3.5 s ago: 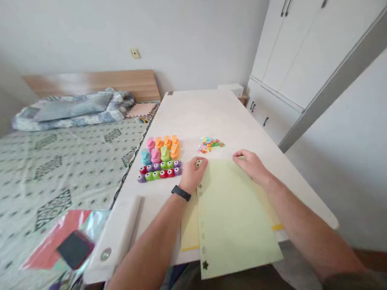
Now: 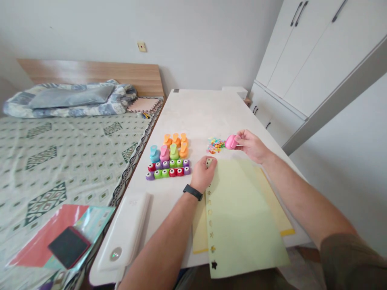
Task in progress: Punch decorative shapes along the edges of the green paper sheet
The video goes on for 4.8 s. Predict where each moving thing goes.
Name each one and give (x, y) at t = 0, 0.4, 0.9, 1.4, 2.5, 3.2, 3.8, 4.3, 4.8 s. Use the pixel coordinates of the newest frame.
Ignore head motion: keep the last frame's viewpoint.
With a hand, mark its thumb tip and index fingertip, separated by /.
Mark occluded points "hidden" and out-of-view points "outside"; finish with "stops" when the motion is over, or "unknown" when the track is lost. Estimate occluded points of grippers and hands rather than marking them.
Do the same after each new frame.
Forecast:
pink craft punch: (231, 143) (245, 151) (245, 153) (245, 154) (246, 160) stops
right hand: (236, 138)/(238, 138) (250, 147)/(250, 146) (248, 149)/(249, 147) (248, 149)/(249, 148) (248, 154)/(246, 153) (247, 155)/(247, 153) (245, 156)/(251, 153) (245, 157)/(255, 155) (245, 156)/(255, 154)

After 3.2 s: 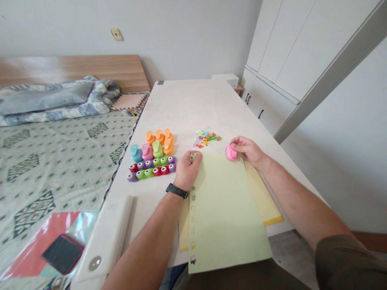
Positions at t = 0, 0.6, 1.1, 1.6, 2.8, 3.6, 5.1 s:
light green paper sheet: (224, 207) (224, 208) (224, 208) (224, 206) hidden (222, 211) (225, 218)
pink craft punch: (231, 153) (231, 153) (230, 153) (231, 152) (230, 152) (230, 150) (236, 144)
right hand: (232, 147)/(233, 145) (230, 148)/(237, 144) (230, 149)/(241, 146) (230, 148)/(241, 145) (229, 150)/(240, 147) (231, 145)/(241, 146) (241, 133)/(242, 140)

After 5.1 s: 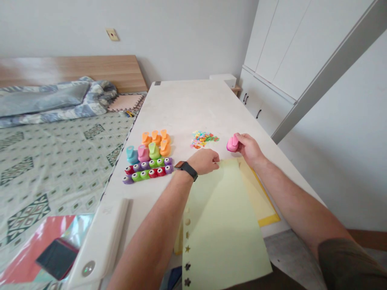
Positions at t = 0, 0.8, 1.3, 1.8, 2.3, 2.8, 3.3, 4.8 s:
light green paper sheet: (221, 220) (222, 217) (222, 217) (223, 217) (215, 215) (213, 215) (213, 219) (210, 223)
pink craft punch: (232, 144) (233, 144) (234, 143) (236, 142) (238, 141) (229, 127) (224, 124) (223, 124)
orange craft punch: (146, 138) (146, 138) (146, 138) (146, 138) (146, 138) (146, 138) (146, 138) (136, 130)
left hand: (218, 166)/(217, 165) (221, 167)/(226, 154) (231, 168)/(224, 154) (225, 163)/(219, 158) (205, 166)/(202, 160) (195, 163)/(199, 161) (196, 165)/(200, 162) (195, 166)/(199, 164)
right hand: (237, 133)/(239, 141) (237, 134)/(238, 142) (237, 133)/(236, 142) (238, 133)/(238, 140) (239, 133)/(242, 138) (226, 121)/(230, 121) (223, 118)/(226, 120) (135, 129)/(138, 126)

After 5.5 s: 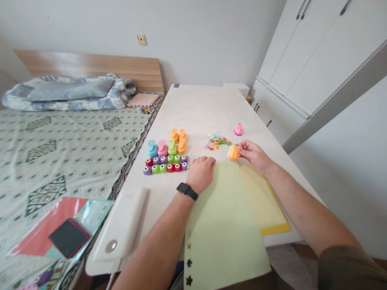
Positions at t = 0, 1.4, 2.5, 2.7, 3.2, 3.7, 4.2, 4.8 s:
light green paper sheet: (224, 222) (223, 217) (224, 212) (224, 212) (223, 214) (222, 215) (222, 216) (224, 220)
orange craft punch: (234, 153) (234, 162) (240, 159) stops
left hand: (214, 164)/(216, 164) (213, 163)/(216, 164) (217, 159)/(220, 160) (218, 159)/(220, 160) (217, 161)/(218, 161) (217, 161)/(219, 161) (233, 164)/(227, 156) (242, 167)/(234, 159)
right hand: (239, 150)/(240, 150) (235, 161)/(233, 154) (240, 156)/(239, 150) (240, 156)/(239, 151) (238, 158)/(238, 152) (236, 159)/(240, 154) (237, 159)/(243, 154) (236, 160)/(244, 154)

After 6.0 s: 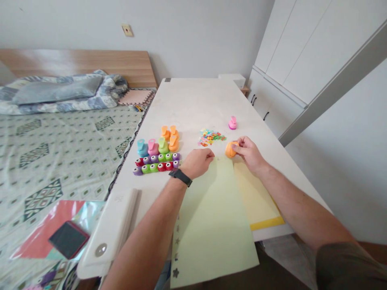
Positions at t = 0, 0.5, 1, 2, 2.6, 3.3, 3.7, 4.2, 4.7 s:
orange craft punch: (231, 149) (237, 145) (239, 144) (243, 144) (241, 145) (234, 148) (237, 146) (239, 146) (243, 134)
left hand: (212, 158)/(214, 159) (212, 157)/(214, 158) (210, 158)/(212, 159) (213, 161)/(215, 162) (216, 177)/(216, 178) (216, 179)/(216, 176) (215, 173)/(215, 168) (206, 163)/(205, 159) (204, 162)/(205, 160)
right hand: (232, 146)/(239, 145) (241, 137)/(245, 142) (245, 134)/(243, 141) (248, 133)/(244, 140) (246, 132)/(243, 142) (237, 138)/(238, 142) (243, 135)/(241, 140) (244, 135)/(244, 141) (244, 124)/(246, 129)

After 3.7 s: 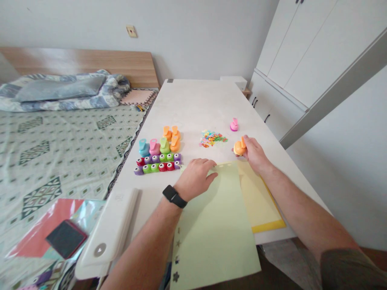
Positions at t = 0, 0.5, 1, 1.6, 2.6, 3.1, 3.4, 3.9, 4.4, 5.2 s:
light green paper sheet: (215, 222) (211, 217) (210, 218) (212, 218) (212, 221) (212, 225) (212, 224) (210, 224) (216, 223) (211, 203)
orange craft punch: (239, 147) (241, 148) (245, 136) (243, 128) (240, 125) stops
orange craft punch: (167, 132) (167, 132) (167, 132) (167, 132) (167, 132) (167, 132) (166, 134) (167, 120) (232, 144) (239, 138)
left hand: (217, 174)/(217, 169) (207, 164)/(207, 160) (206, 163)/(207, 161) (205, 161)/(207, 160) (207, 162)/(210, 162) (208, 167)/(211, 168) (207, 167)/(208, 169) (206, 166)/(208, 167) (208, 161)/(209, 163) (213, 146)/(213, 149)
right hand: (245, 136)/(243, 142) (246, 136)/(245, 143) (246, 126)/(248, 131) (245, 119)/(246, 124) (241, 109)/(244, 108) (168, 126)/(176, 122) (159, 131)/(169, 130) (161, 117)/(171, 116) (238, 140)/(239, 138) (246, 131)/(243, 129)

